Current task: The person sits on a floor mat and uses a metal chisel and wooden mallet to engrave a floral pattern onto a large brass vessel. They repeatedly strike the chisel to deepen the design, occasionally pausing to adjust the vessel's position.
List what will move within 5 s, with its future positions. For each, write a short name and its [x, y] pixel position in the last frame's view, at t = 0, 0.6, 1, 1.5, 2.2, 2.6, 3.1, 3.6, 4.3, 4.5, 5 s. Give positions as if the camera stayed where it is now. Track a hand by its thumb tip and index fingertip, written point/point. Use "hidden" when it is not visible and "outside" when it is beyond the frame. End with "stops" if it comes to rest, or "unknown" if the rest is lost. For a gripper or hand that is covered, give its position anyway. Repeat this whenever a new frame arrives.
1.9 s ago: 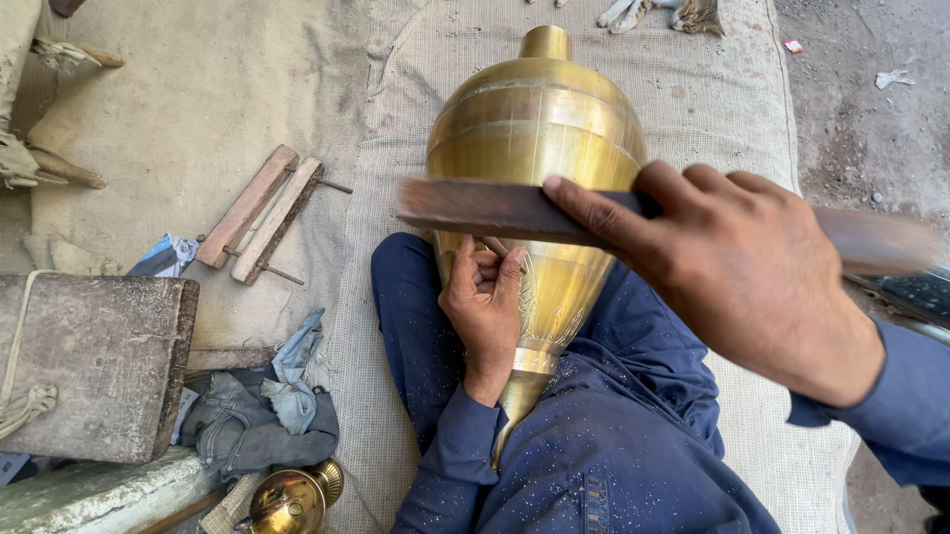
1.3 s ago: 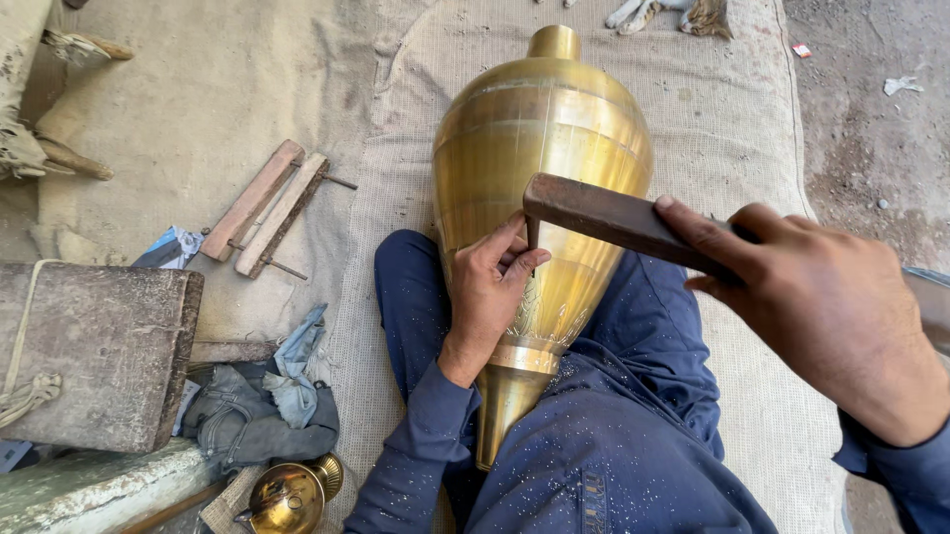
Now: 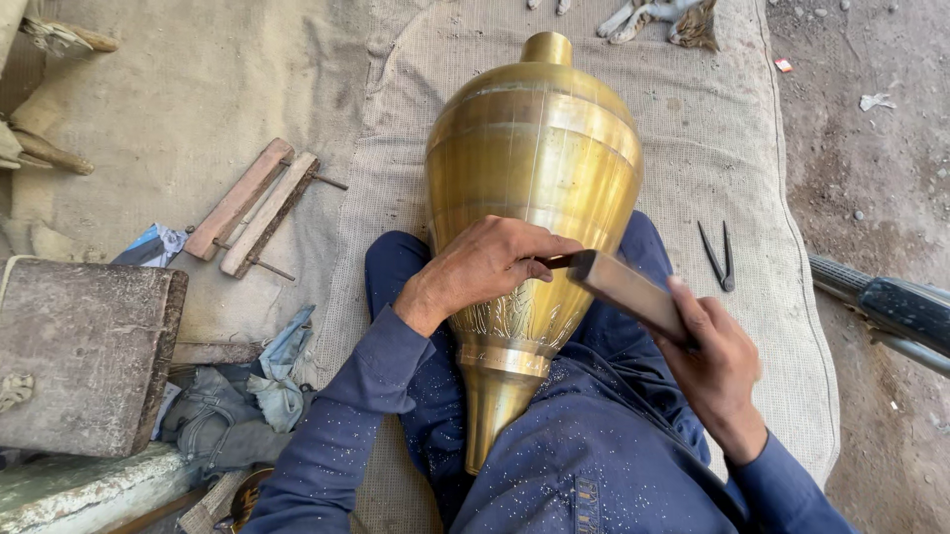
flat wooden mallet: [663, 314] [685, 273] [665, 235] [670, 224] [652, 202] [698, 223] [704, 296] [726, 293] [725, 271] [719, 265] [684, 291]
metal chisel: [549, 264] [535, 242] [511, 235] [495, 242] [512, 230] [531, 229] [551, 240] [557, 239] [541, 230] [532, 230] [502, 274]
left hand: [548, 277]/[579, 243] [541, 259]/[545, 213] [530, 249]/[513, 218] [513, 241]/[485, 213] [529, 242]/[507, 200] [546, 245]/[531, 196] [556, 259]/[564, 212] [560, 259]/[578, 217] [549, 245]/[547, 197] [543, 244]/[535, 198] [523, 288]/[514, 266]
right hand: [651, 324]/[693, 283] [655, 296]/[665, 221] [651, 279]/[642, 201] [625, 236]/[601, 172] [634, 251]/[610, 171] [680, 284]/[669, 201] [676, 323]/[692, 247] [674, 328]/[724, 268] [692, 298]/[688, 228] [682, 283]/[676, 195] [666, 324]/[697, 244]

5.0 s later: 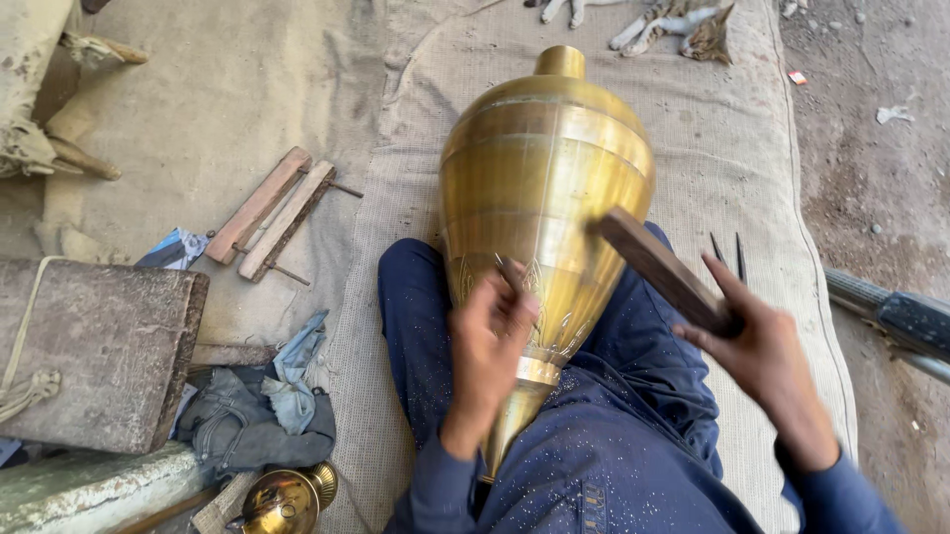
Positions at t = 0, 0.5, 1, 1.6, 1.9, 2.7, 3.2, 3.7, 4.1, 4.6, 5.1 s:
flat wooden mallet: [695, 301] [670, 334] [666, 328] [669, 327] [671, 328] [671, 326] [712, 359] hidden hidden hidden hidden
left hand: [536, 295]/[527, 274] [632, 457]/[637, 442] [562, 467]/[564, 455] [566, 476]/[566, 473] [576, 477]/[576, 474] [589, 472]/[585, 480] [602, 416]/[598, 425] [417, 319]/[391, 303] [403, 317]/[374, 303] [409, 317]/[409, 311] [406, 316]/[404, 310]
right hand: [676, 333]/[708, 255] [644, 353]/[679, 321] [638, 348]/[668, 327] [642, 349]/[670, 332] [646, 346]/[673, 327] [647, 346]/[669, 333] [691, 362]/[721, 344] [683, 244]/[695, 225] [605, 70]/[598, 70] [598, 64]/[589, 66] [593, 39]/[562, 73]

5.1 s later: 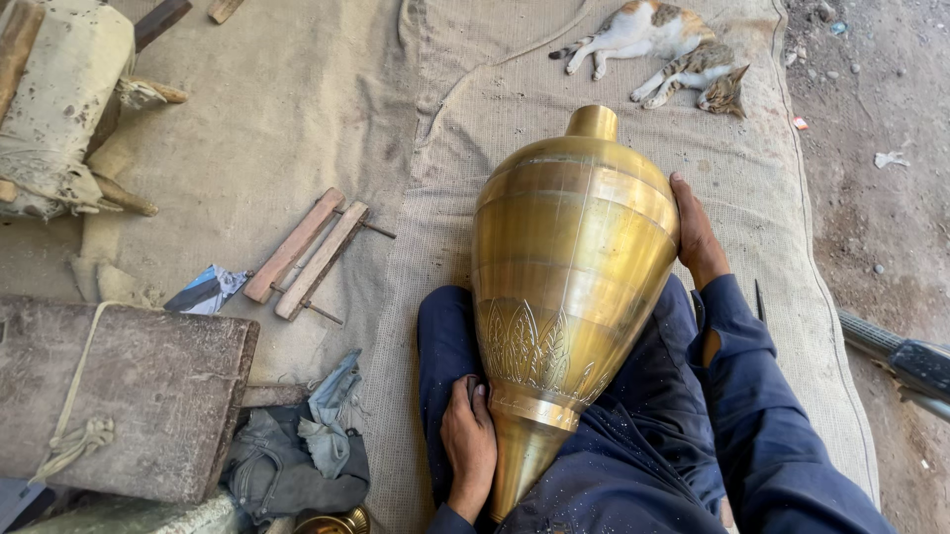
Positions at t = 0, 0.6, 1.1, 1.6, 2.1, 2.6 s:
flat wooden mallet: hidden hidden hidden [752, 410] [796, 351] [762, 392]
metal chisel: hidden hidden hidden [489, 347] [562, 295] [540, 338]
left hand: [477, 383]/[471, 374] [513, 412]/[503, 399] [488, 400]/[478, 389] [493, 340]/[490, 333] [585, 302]/[557, 275] [554, 338]/[532, 310]
right hand: [671, 147]/[633, 166] [731, 171]/[659, 192] [736, 321]/[746, 303] [725, 404]/[745, 397] [764, 371]/[784, 356] [747, 389]/[776, 369]

